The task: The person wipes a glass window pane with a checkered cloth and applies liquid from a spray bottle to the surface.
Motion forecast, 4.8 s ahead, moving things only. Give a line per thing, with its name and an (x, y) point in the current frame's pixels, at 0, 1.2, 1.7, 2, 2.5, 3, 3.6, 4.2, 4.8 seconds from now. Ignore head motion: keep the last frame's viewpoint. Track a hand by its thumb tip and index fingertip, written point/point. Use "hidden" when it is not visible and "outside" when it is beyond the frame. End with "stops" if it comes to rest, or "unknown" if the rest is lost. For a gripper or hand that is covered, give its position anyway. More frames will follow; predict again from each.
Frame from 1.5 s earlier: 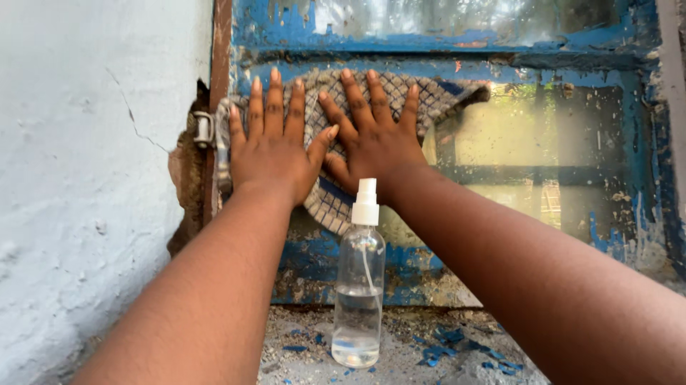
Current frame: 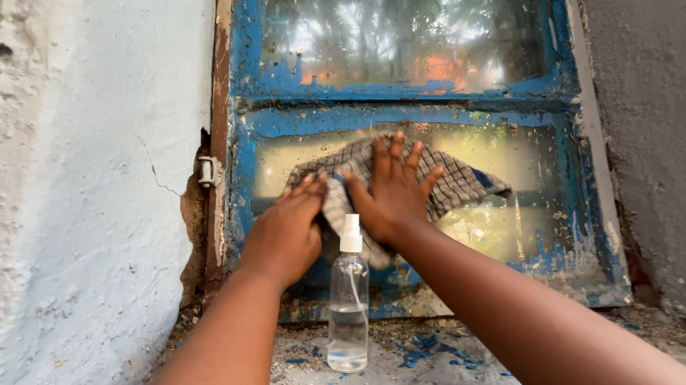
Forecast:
checkered cloth: (388, 190) (370, 163) (496, 180) (485, 176) (480, 183) (472, 193) (459, 201) (458, 206) (442, 212)
clear spray bottle with white nozzle: (349, 297) (349, 297) (349, 297) (349, 297) (346, 286) (305, 239) (300, 225) (286, 232) (288, 182)
left hand: (304, 218)/(323, 181) (298, 200)/(281, 156) (306, 209)/(294, 168) (359, 184)/(350, 148) (377, 221)/(377, 232) (303, 192)/(301, 182) (310, 179)/(302, 140) (302, 207)/(299, 167) (286, 180)/(252, 141)
right hand: (346, 173)/(382, 138) (328, 180)/(328, 133) (463, 168)/(468, 128) (436, 157)/(470, 122) (431, 169)/(465, 132) (423, 183)/(454, 142) (409, 195)/(436, 151) (408, 202)/(431, 156) (395, 213)/(402, 161)

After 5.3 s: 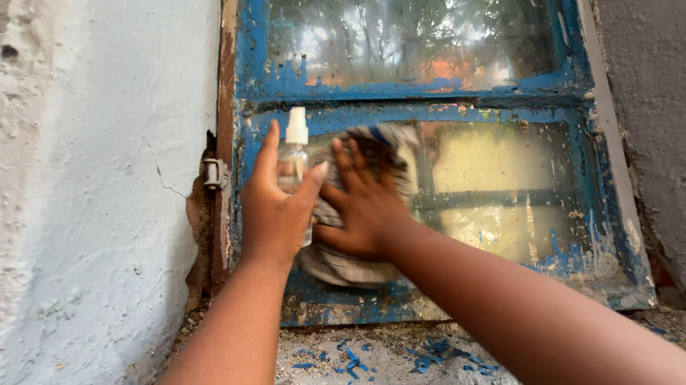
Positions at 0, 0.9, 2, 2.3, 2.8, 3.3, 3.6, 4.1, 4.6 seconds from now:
checkered cloth: (359, 203) (325, 167) (499, 184) (495, 196) (487, 190) (345, 205) (363, 201) (472, 184) (540, 177)
clear spray bottle with white nozzle: (295, 179) (270, 194) (285, 211) (293, 208) (302, 201) (281, 190) (282, 195) (276, 201) (277, 205)
left hand: (322, 171)/(272, 122) (288, 178)/(268, 165) (312, 199)/(288, 183) (317, 203)/(293, 187) (319, 187)/(297, 150) (296, 170)/(270, 131) (298, 181)/(270, 139) (294, 190)/(272, 157) (295, 193)/(273, 160)
right hand: (317, 226)/(317, 173) (279, 191)/(284, 149) (464, 185)/(468, 133) (451, 169)/(486, 133) (436, 157)/(492, 122) (293, 197)/(303, 182) (310, 195)/(318, 179) (414, 168)/(413, 118) (492, 157)/(497, 111)

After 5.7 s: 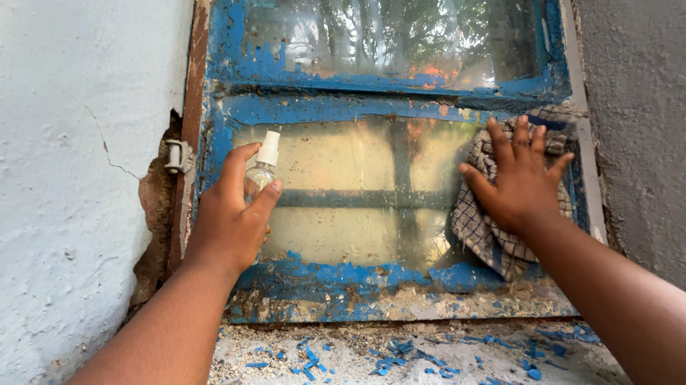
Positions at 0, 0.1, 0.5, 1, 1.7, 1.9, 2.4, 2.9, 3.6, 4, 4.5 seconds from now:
checkered cloth: (512, 195) (510, 193) (457, 203) (374, 222) (523, 188) (519, 195) (474, 195) (469, 196) (355, 198) (304, 166) (368, 172)
clear spray bottle with white nozzle: (257, 195) (261, 194) (271, 188) (261, 195) (261, 198) (268, 203) (272, 195) (284, 193) (280, 179) (241, 172) (241, 188)
left hand: (277, 185)/(261, 150) (280, 184)/(262, 149) (289, 180)/(271, 147) (280, 183)/(262, 149) (281, 186)/(263, 153) (288, 189)/(271, 156) (292, 181)/(273, 148) (303, 178)/(286, 146) (298, 170)/(276, 131) (258, 156)/(230, 116) (258, 176)/(233, 141)
right hand: (467, 169)/(495, 123) (462, 167)/(495, 121) (400, 181)/(431, 134) (326, 237)/(315, 188) (467, 166)/(489, 123) (459, 166)/(480, 123) (415, 195)/(417, 149) (408, 186)/(415, 138) (296, 194)/(301, 142) (234, 166)/(239, 124) (304, 178)/(304, 123)

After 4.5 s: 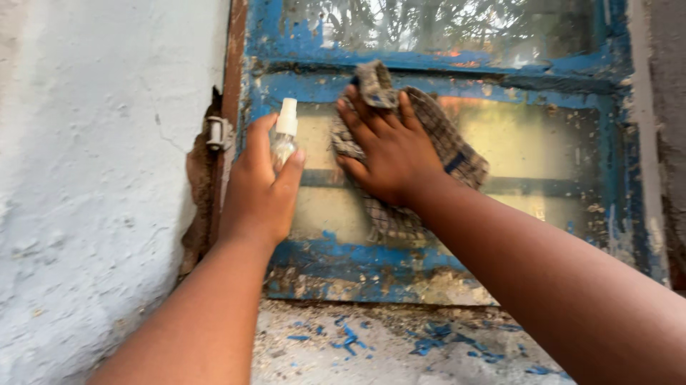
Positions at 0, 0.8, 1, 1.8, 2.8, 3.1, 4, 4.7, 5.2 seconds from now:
checkered cloth: (407, 152) (565, 173) (582, 177) (494, 185) (563, 184) (581, 189) (456, 200) (584, 187) (565, 183)
clear spray bottle with white nozzle: (282, 164) (278, 176) (280, 175) (304, 175) (283, 176) (289, 177) (290, 180) (290, 177) (299, 179)
left hand: (299, 152)/(274, 116) (294, 164)/(275, 131) (298, 160)/(279, 128) (323, 161)/(305, 127) (303, 159)/(283, 145) (310, 161)/(290, 146) (310, 164)/(290, 151) (310, 162)/(289, 148) (320, 165)/(301, 151)
right hand: (341, 157)/(343, 100) (505, 141)/(529, 95) (520, 144)/(545, 100) (426, 169)/(446, 120) (501, 154)/(523, 110) (529, 152)/(563, 113) (387, 203)/(385, 154) (552, 140)/(595, 108) (516, 141)/(555, 106)

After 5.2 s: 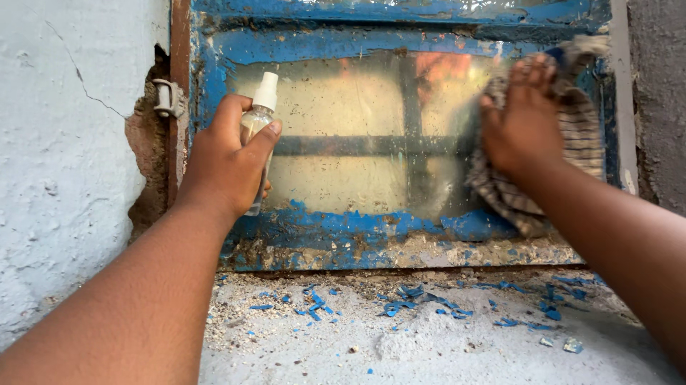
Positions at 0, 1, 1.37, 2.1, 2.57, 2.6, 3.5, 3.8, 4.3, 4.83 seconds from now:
checkered cloth: (538, 139) (479, 136) (530, 130) (547, 135) (466, 139) (453, 142) (562, 144) (549, 147) (465, 146) (484, 144)
left hand: (277, 127)/(258, 113) (264, 127)/(242, 112) (267, 127)/(244, 113) (271, 126)/(249, 113) (275, 128)/(253, 113) (275, 129)/(253, 114) (266, 123)/(246, 109) (273, 127)/(254, 112) (281, 128)/(262, 114) (267, 125)/(247, 113)
right hand: (488, 98)/(528, 59) (412, 116)/(434, 59) (479, 97)/(518, 53) (502, 97)/(545, 61) (397, 132)/(421, 86) (383, 139)/(404, 92) (521, 101)/(571, 69) (515, 98)/(561, 65) (400, 135)/(418, 80) (423, 116)/(445, 69)

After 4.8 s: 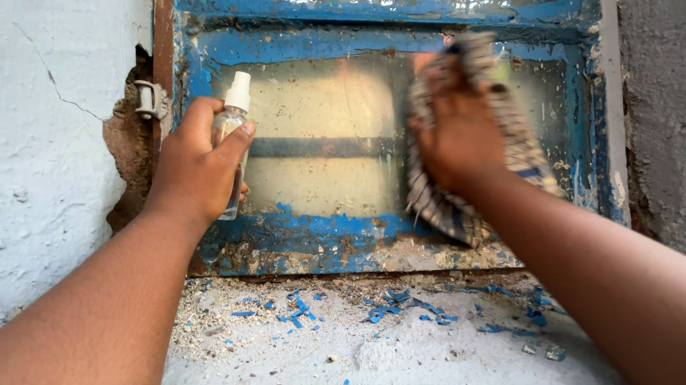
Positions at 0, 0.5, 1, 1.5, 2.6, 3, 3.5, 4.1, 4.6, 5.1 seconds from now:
checkered cloth: (474, 144) (551, 147) (462, 141) (338, 127) (469, 161) (465, 165) stops
clear spray bottle with white nozzle: (230, 145) (236, 140) (245, 132) (220, 110) (222, 168) (216, 167) (214, 153) (238, 155) (243, 164) (222, 160)
left hand: (251, 127)/(231, 114) (257, 124)/(239, 113) (260, 113)/(238, 69) (221, 81)/(182, 33) (244, 156)/(190, 85) (245, 150)/(208, 83) (239, 143)/(201, 71) (287, 131)/(231, 66) (263, 161)/(230, 73) (236, 159)/(215, 80)
right hand: (411, 117)/(434, 68) (524, 96)/(571, 69) (398, 127)/(421, 71) (271, 113)/(284, 54) (406, 137)/(424, 75) (403, 140)/(424, 81) stops

